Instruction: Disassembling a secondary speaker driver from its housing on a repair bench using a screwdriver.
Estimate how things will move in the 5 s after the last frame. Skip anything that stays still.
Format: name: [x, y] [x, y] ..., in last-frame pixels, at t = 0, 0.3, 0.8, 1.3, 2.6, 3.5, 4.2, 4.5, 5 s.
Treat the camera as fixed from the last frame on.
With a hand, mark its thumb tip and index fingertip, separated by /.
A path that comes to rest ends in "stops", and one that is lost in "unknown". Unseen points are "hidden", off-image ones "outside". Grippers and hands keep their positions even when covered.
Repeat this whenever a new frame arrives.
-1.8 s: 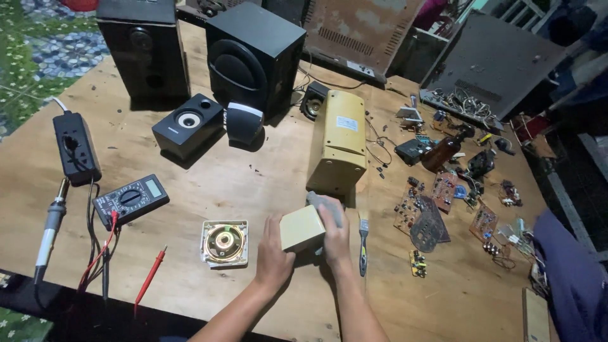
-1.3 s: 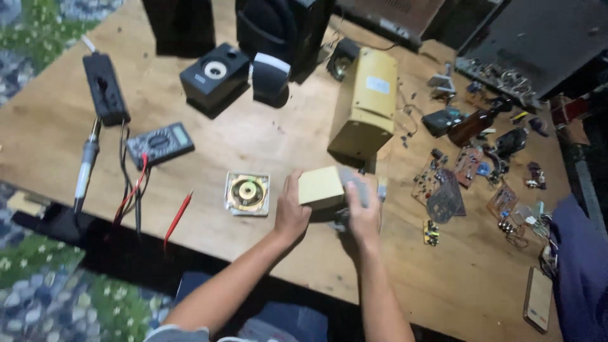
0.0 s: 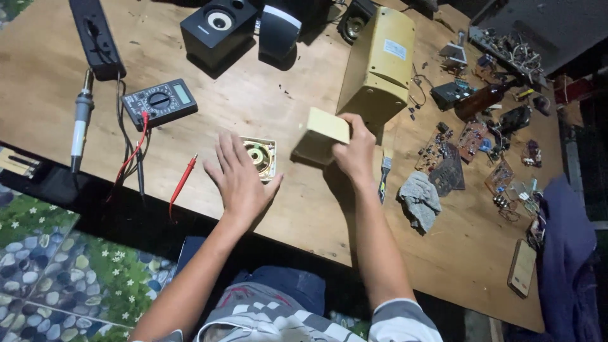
small cream speaker housing: [321, 137] [301, 113] stops
speaker driver on square cream plate: [257, 158] [262, 156] [279, 165] [322, 167] [337, 153] stops
clear-handled screwdriver: hidden [356, 172] [353, 165] [350, 159] [379, 134] [357, 132] [351, 122] [353, 132] [361, 134]
left hand: [278, 181]/[235, 135] [270, 181]/[245, 136] [276, 193]/[266, 139] [326, 192]/[323, 144] [336, 181]/[343, 138] stops
right hand: [344, 143]/[339, 119] [322, 123]/[323, 97] [331, 143]/[342, 126] [348, 165]/[348, 154] [384, 135]/[390, 129] [364, 123]/[364, 124] [344, 110]/[353, 126] [356, 112]/[367, 135] [367, 118]/[375, 123]

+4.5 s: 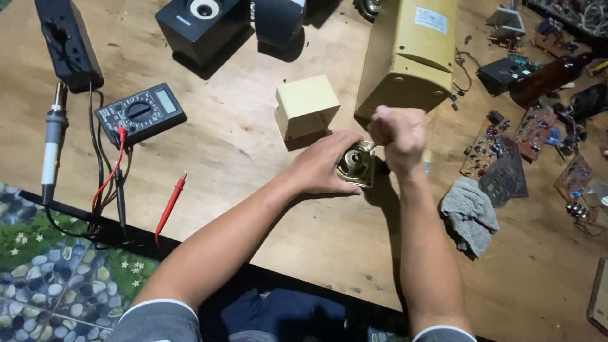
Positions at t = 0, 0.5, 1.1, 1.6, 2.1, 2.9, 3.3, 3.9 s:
clear-handled screwdriver: [377, 139] [389, 139] [388, 137] [388, 138] [392, 137] [395, 135] stops
right hand: [381, 109]/[396, 140] [396, 117]/[407, 122] [387, 125]/[402, 121] [391, 124]/[404, 125] [391, 127]/[406, 124] [392, 125]/[408, 126] [386, 129]/[403, 123] [392, 128]/[404, 122]

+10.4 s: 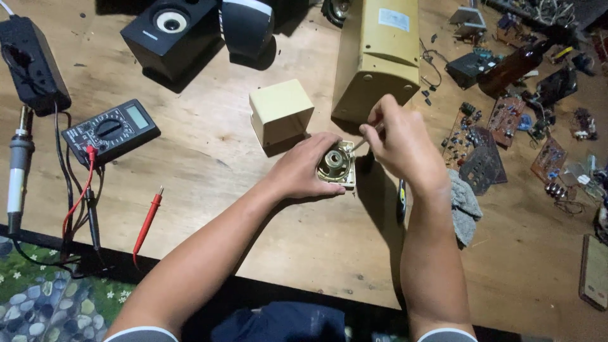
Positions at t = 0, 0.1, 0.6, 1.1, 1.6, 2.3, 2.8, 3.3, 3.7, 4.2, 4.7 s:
speaker driver on square cream plate: [336, 163] [336, 163] [336, 164] [336, 164] [336, 164] [336, 164] [336, 164] [337, 164] [337, 164] [336, 165] [342, 192]
clear-handled screwdriver: [371, 134] [374, 129] [370, 131] [365, 135] [369, 133] [362, 140] [362, 140] [390, 106] [354, 138] [354, 139] [300, 145]
left hand: [340, 195]/[343, 142] [339, 196]/[342, 143] [340, 196]/[342, 143] [340, 194]/[343, 143] [340, 195]/[343, 143] [341, 196]/[343, 142] [341, 194]/[344, 142] [341, 195]/[343, 143] [341, 196]/[343, 142] [342, 195]/[342, 143] [349, 203]/[333, 187]
right hand: [366, 129]/[373, 123] [369, 123]/[377, 117] [366, 124]/[375, 120] [361, 131]/[367, 125] [364, 129]/[378, 122] [362, 138]/[364, 132] [364, 138]/[363, 133] [381, 122]/[374, 116] [358, 149]/[358, 148] [349, 148]/[355, 148] [298, 154]/[293, 145]

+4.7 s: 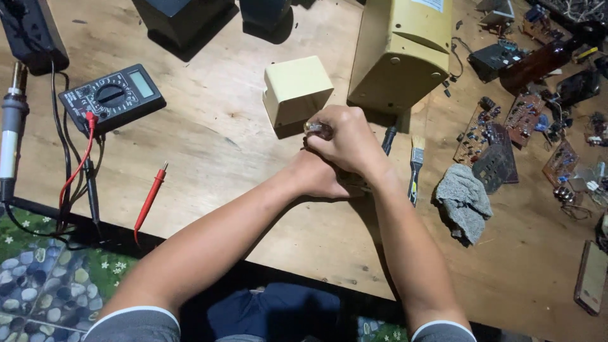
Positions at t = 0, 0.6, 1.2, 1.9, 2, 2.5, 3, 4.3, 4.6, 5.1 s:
speaker driver on square cream plate: [353, 181] [356, 162] [352, 152] [353, 153] [352, 153] [350, 154] [348, 152] stops
clear-handled screwdriver: [314, 128] [377, 95] [384, 103] [377, 99] [376, 99] [373, 101] [367, 102] stops
left hand: [361, 192]/[344, 174] [357, 199]/[360, 135] [348, 187]/[345, 130] [352, 195]/[350, 110] [354, 185]/[355, 118] [350, 188]/[345, 124] stops
right hand: [312, 137]/[307, 127] [364, 105]/[359, 105] [371, 102]/[375, 90] [368, 96]/[374, 89] [368, 95]/[376, 92] [366, 96]/[374, 95] [355, 98]/[365, 96] [354, 96]/[367, 95] stops

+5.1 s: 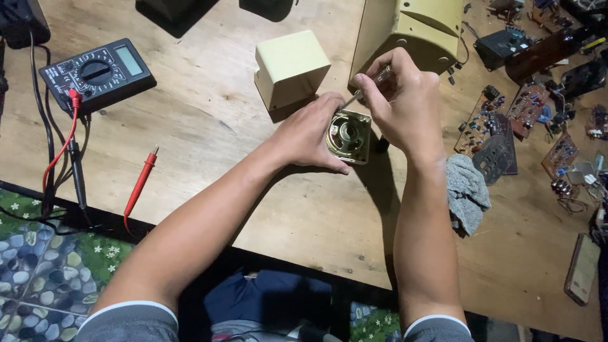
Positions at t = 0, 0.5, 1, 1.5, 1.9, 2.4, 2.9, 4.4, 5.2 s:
clear-handled screwdriver: [371, 85] [368, 92] [363, 99] [366, 99] [364, 100] [359, 98] [358, 94] [365, 94] [366, 93]
right hand: [357, 76]/[373, 78] [357, 87]/[367, 88] [358, 97]/[370, 94] [361, 88]/[376, 91] [361, 91]/[373, 91] [363, 74]/[384, 110] [388, 55]/[372, 100] [362, 88]/[378, 75] [357, 83]/[378, 81]

